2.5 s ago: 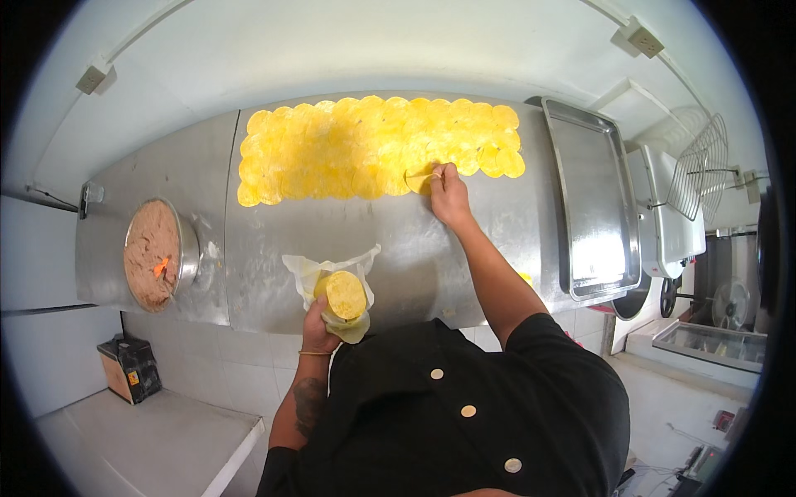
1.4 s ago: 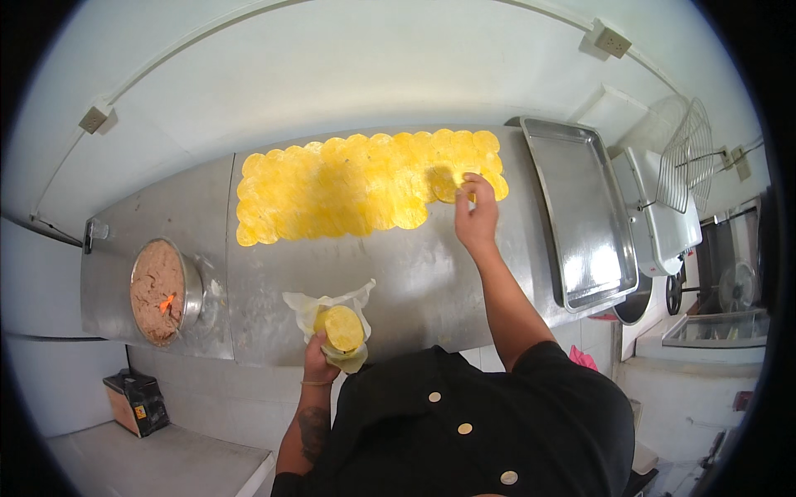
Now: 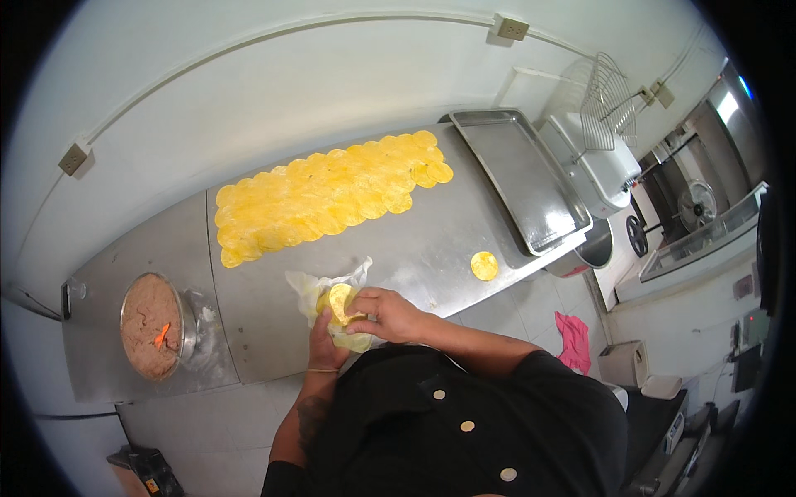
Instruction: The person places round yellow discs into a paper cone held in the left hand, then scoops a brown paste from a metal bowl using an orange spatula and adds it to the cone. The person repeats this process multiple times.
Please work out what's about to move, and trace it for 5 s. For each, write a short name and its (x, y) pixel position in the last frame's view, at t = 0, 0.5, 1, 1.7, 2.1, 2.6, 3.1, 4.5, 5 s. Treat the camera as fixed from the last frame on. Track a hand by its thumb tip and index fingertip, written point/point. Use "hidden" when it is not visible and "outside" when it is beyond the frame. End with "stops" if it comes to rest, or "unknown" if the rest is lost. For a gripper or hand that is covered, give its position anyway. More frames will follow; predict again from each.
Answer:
stack of yellow discs in white wrapping: (338, 306) (360, 296) (379, 286) (372, 306) (361, 311) (361, 294) (389, 265) (399, 277) (407, 253)
round yellow disc: (342, 301) (371, 286) (399, 239) (418, 193) stops
round yellow disc: hidden hidden hidden hidden hidden hidden (402, 250) (433, 192) (438, 190)
left hand: (331, 315)/(336, 291) (353, 301)/(355, 281) (365, 284)/(369, 273) (356, 306)/(362, 292) (348, 313)/(349, 298) (349, 294)/(352, 282) (379, 262)/(380, 254) (387, 276)/(380, 265) (402, 250)/(397, 240)
right hand: (352, 330)/(353, 315) (378, 313)/(373, 302) (409, 230)/(407, 231) (396, 229)/(395, 214) (401, 225)/(410, 204) (389, 284)/(386, 260) (414, 273)/(412, 265) (429, 200)/(431, 190) (424, 266)/(425, 253)

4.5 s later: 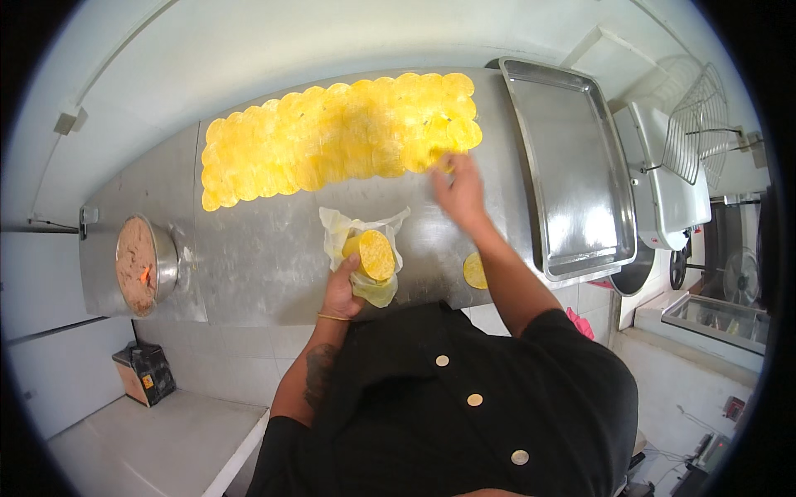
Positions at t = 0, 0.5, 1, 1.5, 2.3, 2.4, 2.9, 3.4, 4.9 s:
stack of yellow discs in white wrapping: (372, 256) (384, 234) (395, 238) (391, 246) (324, 274) (308, 277) (229, 308) (225, 321) (224, 306)
round yellow disc: hidden (394, 230) (403, 233) (401, 237) (476, 157) stops
round yellow disc: hidden hidden hidden hidden hidden hidden (214, 313) (223, 226) (220, 218)
left hand: (354, 256)/(358, 235) (373, 234)/(379, 213) (383, 234)/(388, 214) (393, 254)/(389, 223) (306, 277)/(316, 254) (292, 282)/(300, 256) (218, 312)/(228, 290) (211, 325)/(222, 305) (211, 310)/(222, 291)
right hand: (435, 169)/(443, 156) (393, 261)/(401, 243) (409, 246)/(412, 246) (413, 232)/(413, 237) (450, 162)/(455, 157) (360, 232)/(367, 224) (228, 324)/(229, 316) (231, 213)/(235, 210) (233, 243)/(235, 221)

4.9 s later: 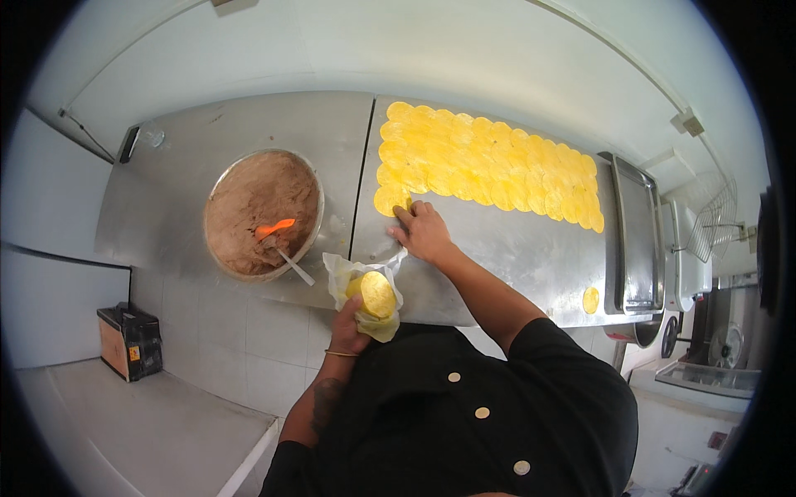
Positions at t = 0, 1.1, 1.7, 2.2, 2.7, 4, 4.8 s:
stack of yellow discs in white wrapping: (372, 296) (399, 271) (387, 292) (382, 293) (403, 285) (407, 286) (425, 275)
round yellow disc: hidden (405, 265) (413, 227) (417, 202) stops
round yellow disc: hidden hidden hidden hidden (409, 287) (444, 206) (444, 206)
round yellow disc: hidden hidden hidden hidden hidden (419, 283) (431, 270)
left hand: (358, 296)/(368, 278) (392, 266)/(392, 250) (375, 292)/(375, 273) (368, 293)/(374, 274) (394, 282)/(404, 266) (403, 292)/(408, 274) (426, 280)/(422, 255)
right hand: (392, 230)/(398, 209) (413, 278)/(411, 277) (423, 214)/(424, 213) (401, 252)/(405, 244) (409, 312)/(414, 305) (415, 311)/(422, 300) (442, 279)/(442, 279)

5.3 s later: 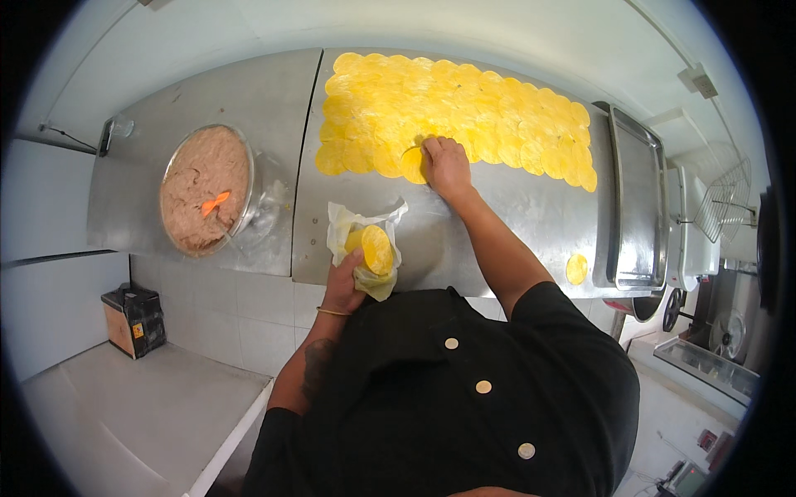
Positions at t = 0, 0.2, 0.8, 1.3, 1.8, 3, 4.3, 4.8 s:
stack of yellow discs in white wrapping: (372, 251) (370, 251) (372, 248) (389, 255) (395, 250) (426, 248) (433, 261) (438, 258)
round yellow disc: hidden hidden (376, 249) (433, 205) (449, 167) stops
round yellow disc: hidden hidden hidden hidden hidden (460, 199) (478, 174) (478, 174)
round yellow disc: hidden hidden hidden hidden hidden hidden (449, 254) (495, 176)
left hand: (363, 253)/(361, 230) (358, 252)/(360, 230) (362, 246)/(375, 225) (380, 252)/(390, 237) (383, 249)/(386, 228) (426, 252)/(423, 224) (427, 253)/(435, 234) (435, 259)/(431, 236)
right hand: (428, 152)/(425, 145) (405, 175)/(412, 165) (375, 278)/(382, 272) (448, 193)/(449, 190) (434, 185)/(440, 173) (475, 187)/(476, 185) (464, 246)/(465, 246) (502, 164)/(502, 158)

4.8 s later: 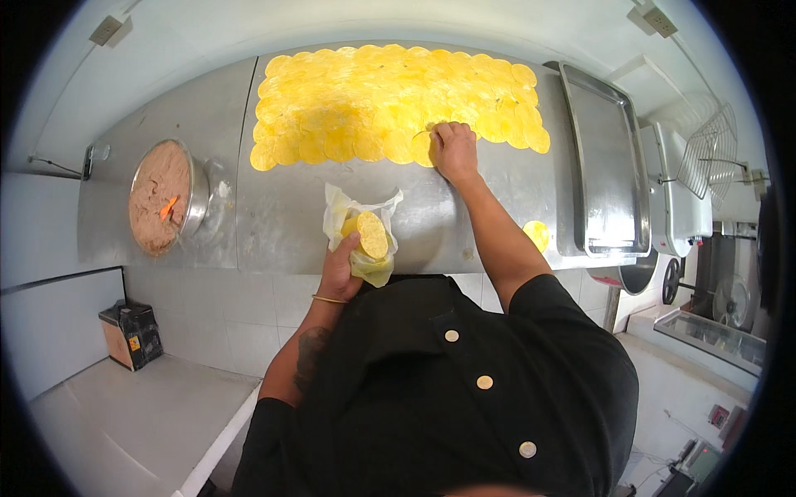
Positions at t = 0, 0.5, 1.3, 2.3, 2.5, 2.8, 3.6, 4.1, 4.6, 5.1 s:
stack of yellow discs in white wrapping: (367, 236) (381, 222) (398, 227) (382, 227) (383, 231) (396, 236) (415, 236) (417, 233) (407, 232) (393, 232)
round yellow disc: hidden (389, 214) (407, 221) (459, 150) stops
round yellow disc: hidden hidden hidden (389, 223) (388, 232) (404, 238) (483, 150) stops
left hand: (361, 237)/(360, 216) (386, 231)/(380, 203) (400, 225)/(396, 196) (379, 229)/(382, 208) (381, 230)/(381, 204) (388, 225)/(403, 211) (411, 237)/(406, 216) (410, 231)/(407, 211) (399, 230)/(398, 211) (385, 230)/(386, 214)
right hand: (434, 135)/(434, 129) (389, 246)/(397, 234) (414, 233)/(416, 233) (388, 249)/(396, 233) (391, 251)/(395, 239) (410, 247)/(414, 245) (481, 145)/(487, 133) (465, 173)/(474, 156) (439, 212)/(444, 194) (447, 193)/(460, 169)

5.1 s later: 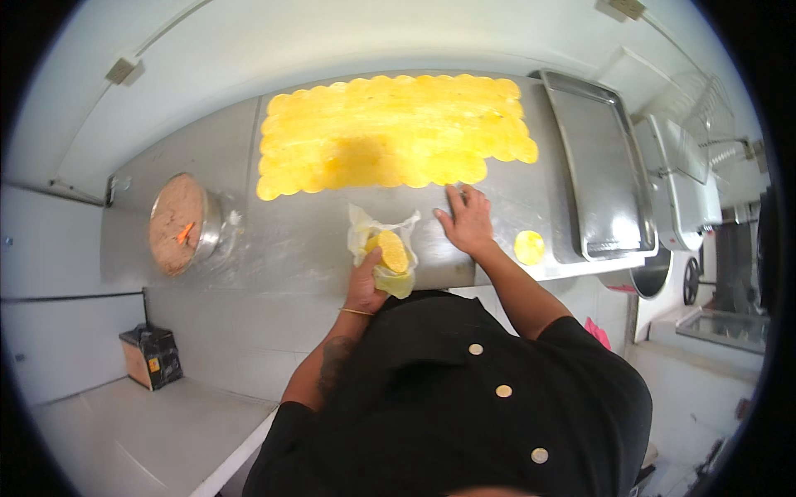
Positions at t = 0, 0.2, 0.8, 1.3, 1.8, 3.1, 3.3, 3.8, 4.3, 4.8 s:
stack of yellow discs in white wrapping: (388, 252) (387, 253) (385, 254) (384, 241) (392, 243) (407, 245) (407, 245) (414, 229) (423, 226) (430, 237)
round yellow disc: hidden hidden hidden (390, 237) (400, 236) (465, 195) (488, 172) (493, 167) stops
round yellow disc: hidden hidden hidden hidden hidden hidden hidden (424, 223) (432, 219) (501, 184)
left hand: (379, 250)/(382, 236) (375, 251)/(379, 236) (372, 251)/(380, 237) (379, 240)/(384, 226) (383, 239)/(390, 227) (401, 245)/(403, 228) (399, 245)/(400, 229) (410, 229)/(412, 214) (424, 227)/(420, 208) (426, 235)/(423, 218)
right hand: (439, 212)/(451, 188) (436, 211)/(448, 185) (437, 211)/(448, 187) (394, 264)/(401, 250) (405, 261)/(409, 255) (476, 186)/(476, 186) (495, 163)/(495, 162) (426, 237)/(436, 224) (436, 238)/(439, 233) (514, 176)/(514, 176)

